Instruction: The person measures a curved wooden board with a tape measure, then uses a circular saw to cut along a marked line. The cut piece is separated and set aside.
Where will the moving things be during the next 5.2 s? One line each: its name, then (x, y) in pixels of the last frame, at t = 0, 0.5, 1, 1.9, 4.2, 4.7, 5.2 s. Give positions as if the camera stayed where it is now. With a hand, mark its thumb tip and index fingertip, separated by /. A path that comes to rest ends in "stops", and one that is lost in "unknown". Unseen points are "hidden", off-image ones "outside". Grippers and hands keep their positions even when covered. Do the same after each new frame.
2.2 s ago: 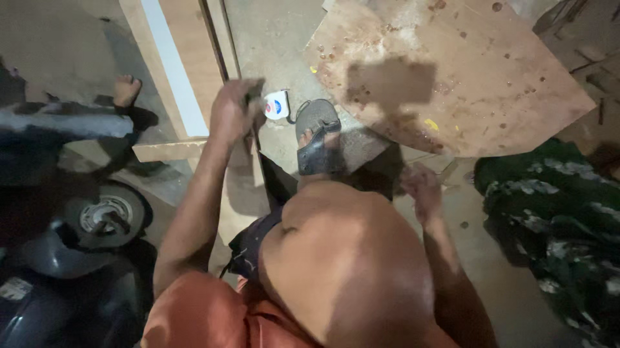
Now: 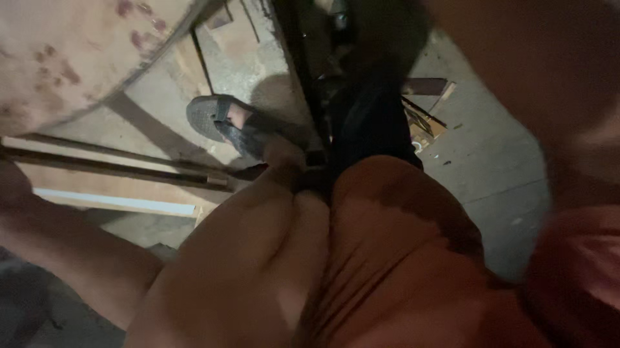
white tape measure: hidden (94, 104) (165, 123) (158, 135) stops
left hand: (3, 109)/(21, 103) (109, 79)/(82, 66) (185, 118)/(151, 108) (163, 160)/(136, 172) outside unknown

